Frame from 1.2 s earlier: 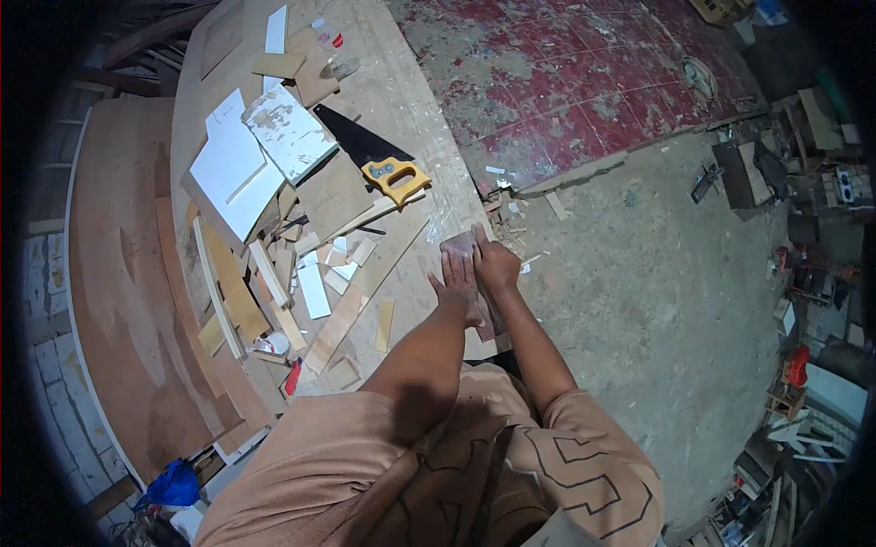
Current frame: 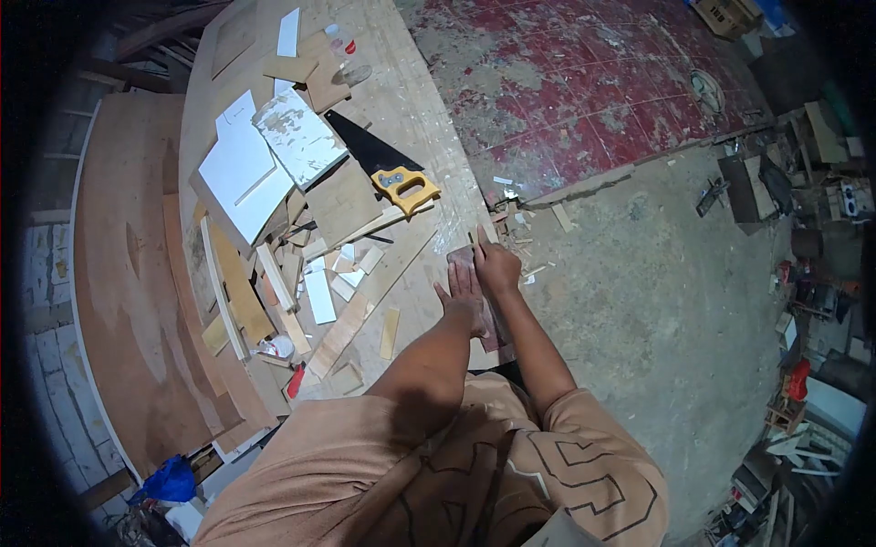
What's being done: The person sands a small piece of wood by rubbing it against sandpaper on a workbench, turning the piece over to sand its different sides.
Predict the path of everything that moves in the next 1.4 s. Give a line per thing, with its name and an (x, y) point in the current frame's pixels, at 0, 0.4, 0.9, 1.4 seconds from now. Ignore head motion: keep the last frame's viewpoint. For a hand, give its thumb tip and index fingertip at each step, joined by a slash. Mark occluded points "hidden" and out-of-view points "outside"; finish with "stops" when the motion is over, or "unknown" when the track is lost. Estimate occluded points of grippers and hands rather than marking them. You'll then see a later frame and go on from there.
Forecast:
small pale wood strip: (486, 250) (494, 273) (499, 297) (518, 203)
right hand: (476, 246)/(481, 236) (484, 271)/(489, 262) (489, 293)/(494, 291) (517, 199)/(513, 188)

